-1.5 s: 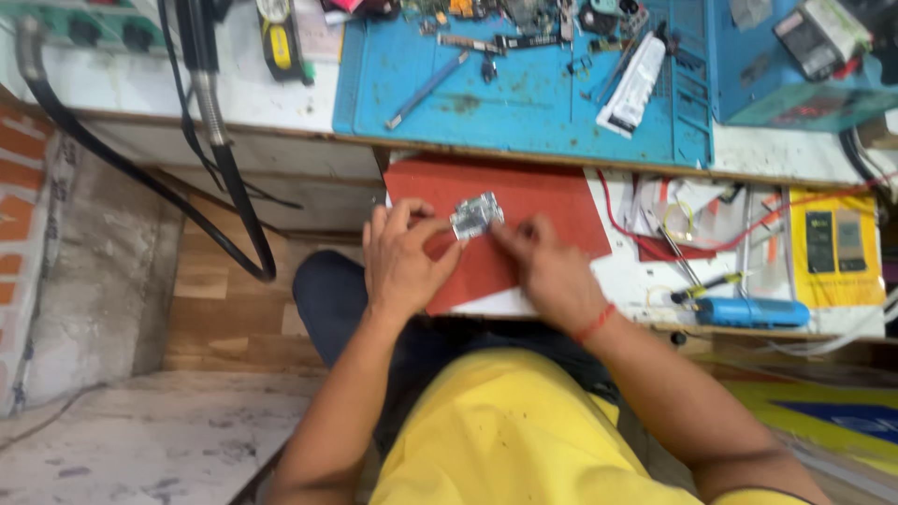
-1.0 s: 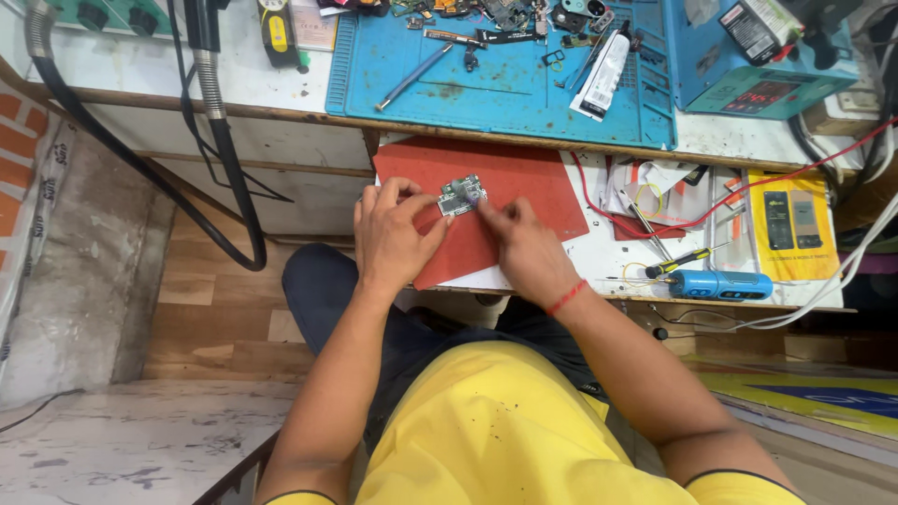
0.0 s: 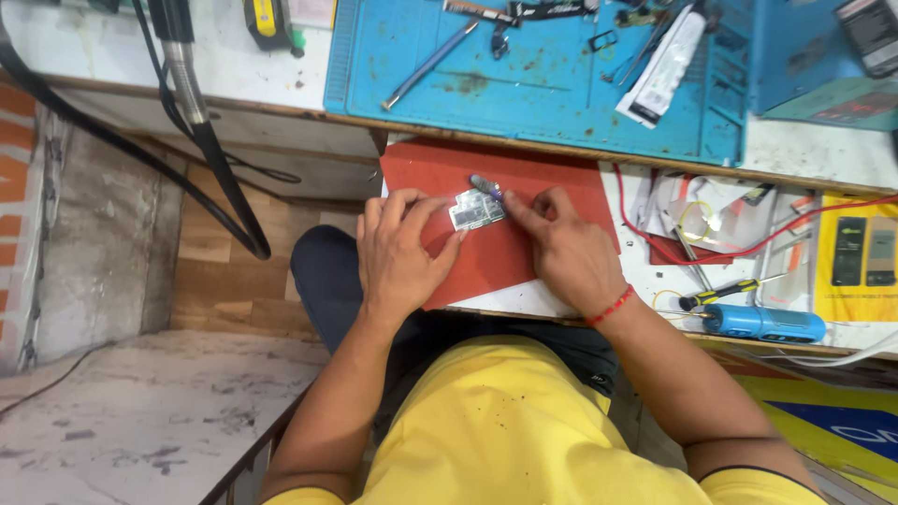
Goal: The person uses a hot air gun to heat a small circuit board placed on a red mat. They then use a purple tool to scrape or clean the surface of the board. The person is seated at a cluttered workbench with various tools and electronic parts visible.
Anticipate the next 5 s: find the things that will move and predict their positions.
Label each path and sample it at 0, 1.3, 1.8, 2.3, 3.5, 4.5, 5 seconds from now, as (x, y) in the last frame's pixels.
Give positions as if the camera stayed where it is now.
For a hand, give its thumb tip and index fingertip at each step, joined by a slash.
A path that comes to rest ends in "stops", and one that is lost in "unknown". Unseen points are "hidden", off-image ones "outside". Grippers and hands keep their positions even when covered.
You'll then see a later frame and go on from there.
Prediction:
small green circuit board: (476, 210) (476, 203) (483, 215) (475, 217) (470, 247) stops
purple toothbrush: (501, 195) (502, 202) (528, 180) (505, 224) (565, 209) (598, 210) (598, 210)
black hot air gun with hose: (170, 18) (170, 18) (170, 18) (170, 18) (163, 26) (424, 344) (350, 315)
left hand: (461, 236)/(446, 203) (463, 234)/(445, 193) (465, 236)/(455, 202) (476, 240)/(443, 219) (186, 25)/(143, 9) (470, 323)/(460, 269) (380, 274)/(394, 261)
right hand: (542, 233)/(508, 198) (547, 225)/(499, 200) (565, 219)/(530, 179) (550, 268)/(516, 221) (549, 241)/(554, 208) (473, 308)/(465, 272) (499, 259)/(463, 205)

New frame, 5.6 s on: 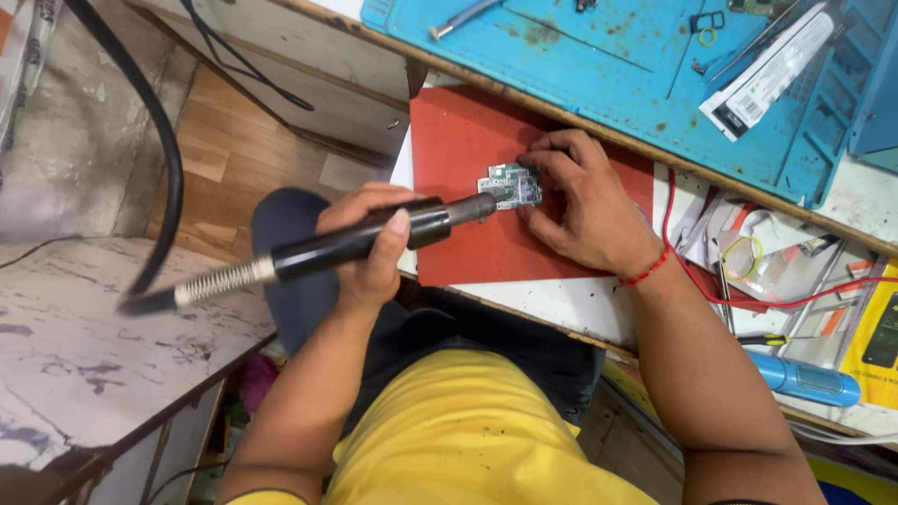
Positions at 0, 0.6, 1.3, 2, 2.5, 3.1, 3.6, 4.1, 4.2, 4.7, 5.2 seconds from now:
small green circuit board: (509, 187) (515, 162) (510, 189) (501, 197) (508, 201) (518, 203) (510, 199) (505, 193) stops
black hot air gun with hose: (368, 238) (387, 214) (369, 254) (363, 275) (363, 269) (379, 280) (360, 248) (350, 251) (369, 273) (351, 260) (358, 252)
left hand: (396, 211)/(404, 194) (415, 219)/(414, 194) (403, 227)/(408, 208) (417, 232)/(419, 215) (405, 217)/(406, 202) (407, 233)/(410, 217) (396, 209)/(400, 200) (391, 208)/(389, 193) (410, 230)/(410, 215) (402, 219)/(398, 202) (405, 222)/(399, 206)
right hand: (506, 201)/(501, 142) (535, 181)/(513, 117) (529, 205)/(513, 146) (515, 204)/(499, 145) (523, 207)/(507, 151) (530, 209)/(516, 154) (520, 205)/(511, 146) stops

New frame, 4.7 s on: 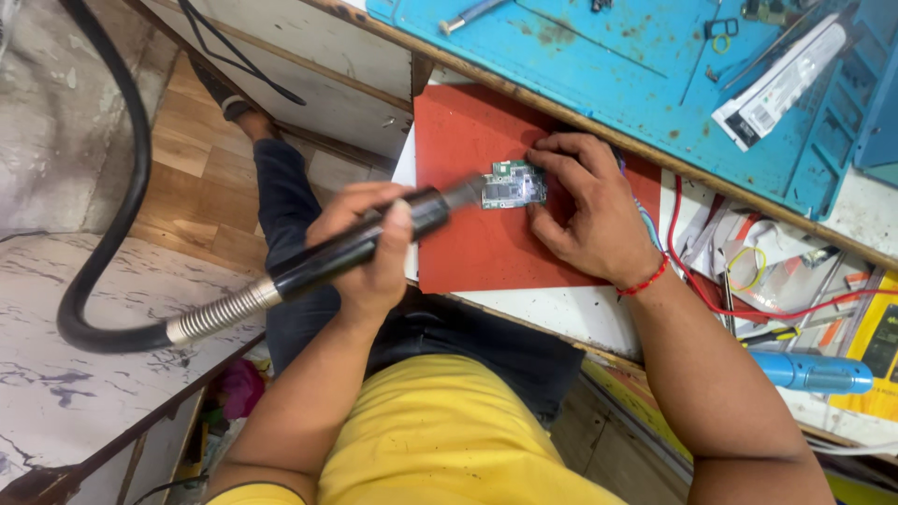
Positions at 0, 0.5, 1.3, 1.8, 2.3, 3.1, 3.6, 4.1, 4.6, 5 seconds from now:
black hot air gun with hose: (363, 243) (367, 235) (385, 253) (379, 248) (368, 233) (377, 237) (385, 246) (369, 249) stops
right hand: (529, 202)/(524, 146) (526, 205)/(521, 148) (531, 197)/(520, 141) (539, 194)/(529, 128) (541, 195)/(538, 135) (536, 203)/(535, 152) (534, 203)/(533, 139) (539, 199)/(534, 143) (534, 200)/(539, 138) (529, 201)/(540, 146)

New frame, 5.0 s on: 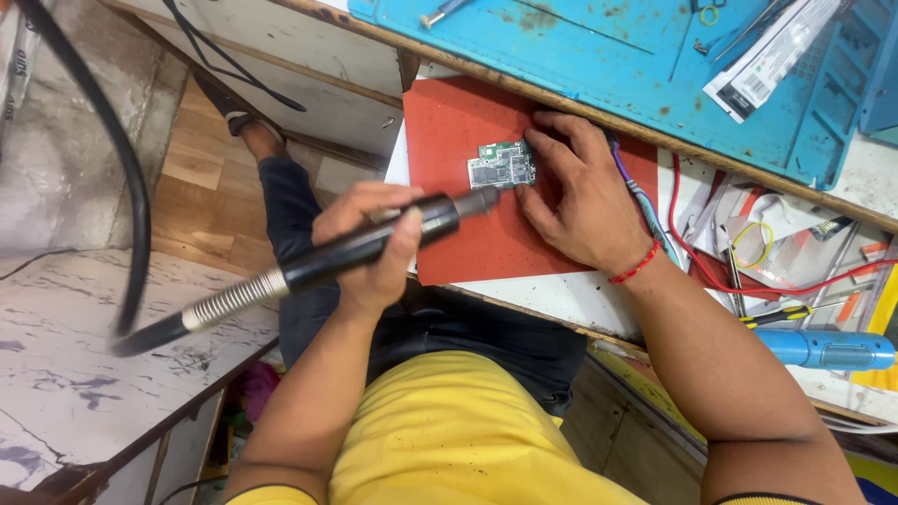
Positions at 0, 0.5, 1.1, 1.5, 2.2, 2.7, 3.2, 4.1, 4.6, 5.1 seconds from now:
left hand: (405, 205)/(396, 195) (419, 214)/(411, 194) (403, 207)/(398, 189) (413, 208)/(403, 188) (424, 214)/(413, 190) (428, 207)/(416, 190) (419, 208)/(405, 191) (415, 210)/(408, 196) (411, 209)/(402, 199) (397, 205)/(393, 194)

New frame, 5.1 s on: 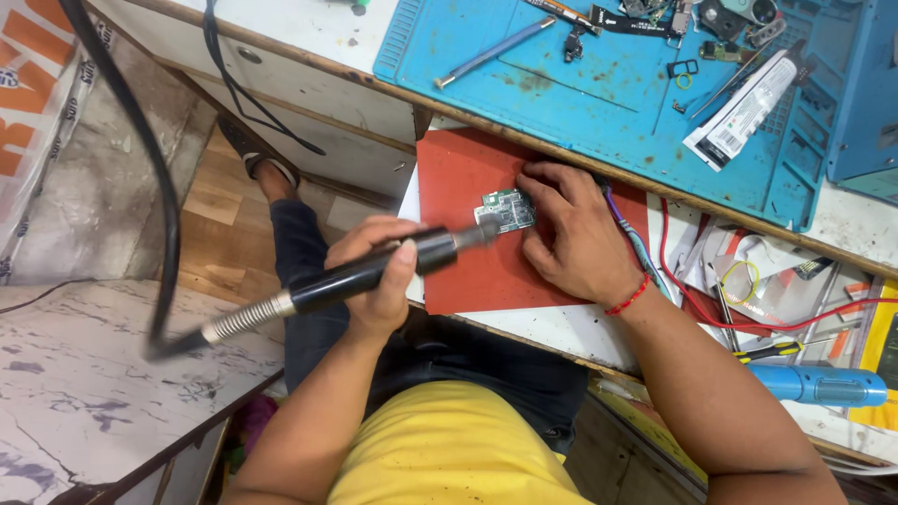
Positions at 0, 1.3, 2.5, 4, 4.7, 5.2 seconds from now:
black hot air gun with hose: (375, 272) (367, 269) (376, 261) (370, 251) stops

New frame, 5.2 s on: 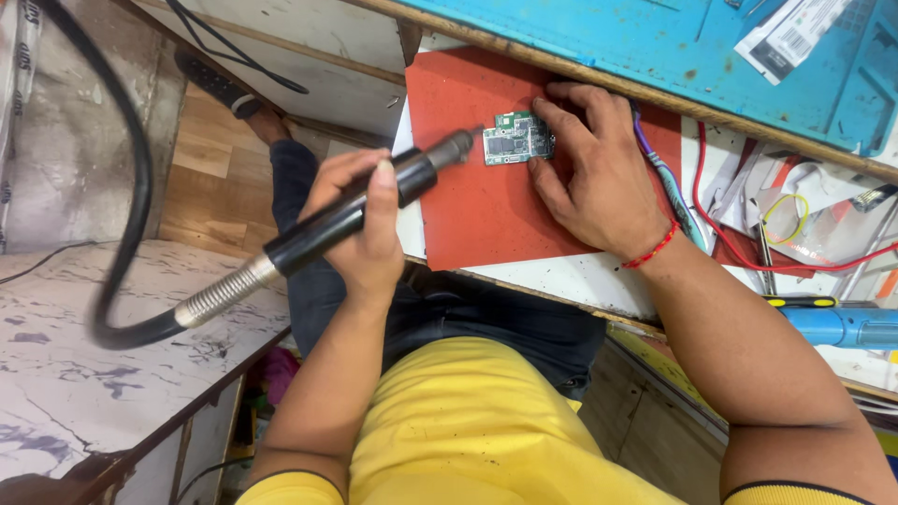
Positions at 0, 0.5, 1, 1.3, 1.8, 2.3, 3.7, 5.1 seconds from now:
black hot air gun with hose: (352, 213) (356, 215) (357, 218) (372, 223) (373, 222) (381, 229) (356, 214) (369, 218)
left hand: (394, 182)/(385, 168) (396, 186)/(390, 172) (394, 183)/(388, 169) (409, 192)/(398, 175) (411, 190)/(400, 170) (416, 188)/(407, 171) (400, 180)/(390, 169) (410, 184)/(397, 166)

